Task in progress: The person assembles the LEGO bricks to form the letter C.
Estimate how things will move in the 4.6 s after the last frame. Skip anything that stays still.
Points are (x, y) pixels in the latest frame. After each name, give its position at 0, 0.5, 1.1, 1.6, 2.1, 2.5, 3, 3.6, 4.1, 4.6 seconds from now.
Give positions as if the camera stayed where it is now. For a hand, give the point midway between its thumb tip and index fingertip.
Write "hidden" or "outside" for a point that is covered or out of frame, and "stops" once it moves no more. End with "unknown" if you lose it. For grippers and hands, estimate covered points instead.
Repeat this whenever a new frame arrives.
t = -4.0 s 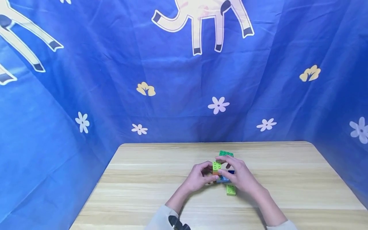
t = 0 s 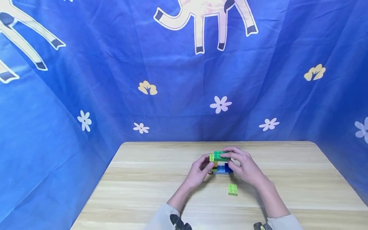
small lime green LEGO brick: (233, 189) (233, 189) (231, 190) (232, 173) (230, 162) stops
right hand: (215, 159) (219, 158) (221, 192) (221, 175) (218, 162) (216, 162) (217, 161) (217, 157) stops

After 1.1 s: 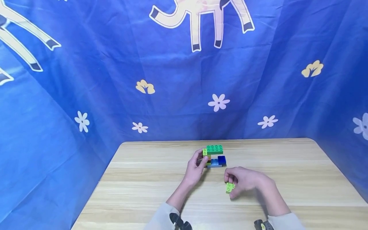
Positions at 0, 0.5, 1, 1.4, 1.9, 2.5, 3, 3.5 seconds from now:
multicolored LEGO brick assembly: (213, 162) (214, 163) (217, 166) stops
long dark green LEGO brick: (215, 149) (217, 151) (220, 154) stops
small lime green LEGO brick: (230, 188) (231, 171) (229, 161) stops
left hand: (198, 153) (200, 155) (203, 158) stops
right hand: (220, 191) (219, 174) (217, 160) (215, 160) (216, 160) (215, 155) stops

